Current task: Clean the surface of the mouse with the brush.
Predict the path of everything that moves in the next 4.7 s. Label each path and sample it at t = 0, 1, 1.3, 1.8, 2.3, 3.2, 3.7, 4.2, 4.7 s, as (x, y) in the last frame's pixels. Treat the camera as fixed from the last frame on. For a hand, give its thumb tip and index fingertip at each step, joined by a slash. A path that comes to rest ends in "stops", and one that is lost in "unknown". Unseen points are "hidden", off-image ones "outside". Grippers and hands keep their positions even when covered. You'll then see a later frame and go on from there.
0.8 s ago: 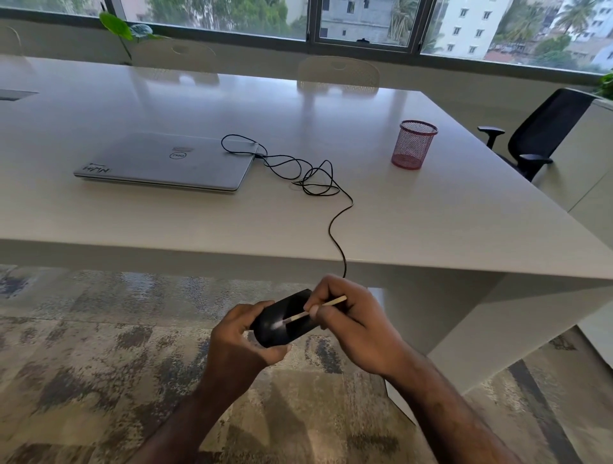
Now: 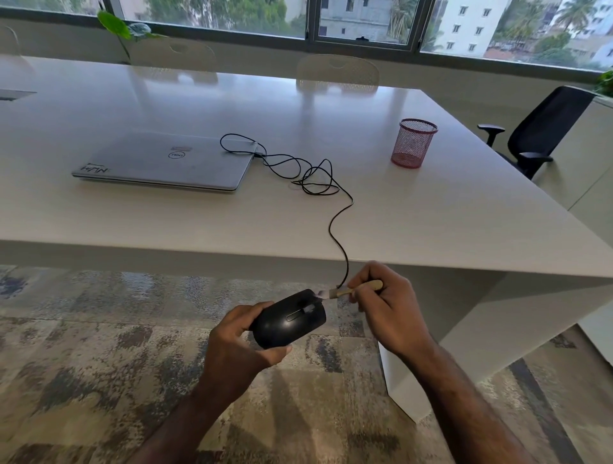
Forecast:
black wired mouse: (288, 320) (289, 321) (287, 320) (284, 320) (284, 321) (285, 314) (286, 311) (299, 278) (320, 228)
small wooden-handled brush: (350, 290) (351, 287) (355, 293) (355, 289) (298, 314) (326, 318) (345, 272) (354, 255) (359, 222)
left hand: (286, 356)/(278, 308) (286, 356)/(277, 308) (287, 355)/(277, 309) (286, 354)/(278, 310) (286, 355)/(277, 308) (289, 347)/(280, 303) (288, 346)/(282, 301) (309, 312)/(288, 268) (344, 249)/(312, 222)
right hand: (357, 286)/(351, 292) (357, 278)/(352, 288) (359, 288)/(356, 298) (352, 289)/(353, 292) (299, 311)/(299, 316) (338, 312)/(326, 317) (349, 268)/(344, 272) (357, 259)/(348, 260) (359, 231)/(353, 224)

